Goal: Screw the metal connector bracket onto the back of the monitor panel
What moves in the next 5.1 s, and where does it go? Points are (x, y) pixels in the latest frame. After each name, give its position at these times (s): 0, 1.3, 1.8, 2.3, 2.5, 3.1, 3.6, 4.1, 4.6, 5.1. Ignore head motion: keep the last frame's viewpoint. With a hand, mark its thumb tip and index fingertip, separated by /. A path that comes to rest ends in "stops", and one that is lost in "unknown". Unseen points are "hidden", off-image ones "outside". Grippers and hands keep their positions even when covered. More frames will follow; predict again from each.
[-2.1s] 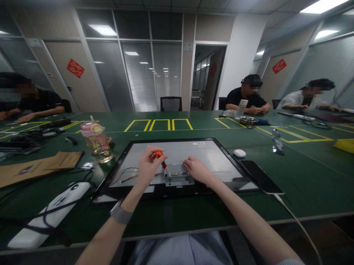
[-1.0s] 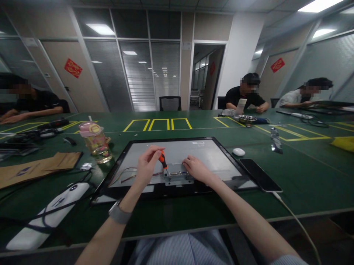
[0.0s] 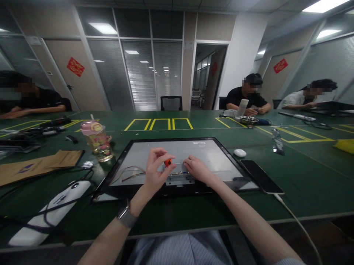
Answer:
orange and black screwdriver: (168, 164) (164, 162) (164, 160) stops
left hand: (172, 162)/(174, 158) (163, 152)/(166, 151) (161, 151)/(165, 151) (159, 150)/(165, 148) (160, 150)/(163, 148) (160, 150)/(162, 146) (160, 150)/(162, 145) (159, 149)/(164, 145) (157, 149)/(163, 147) (159, 150)/(163, 148)

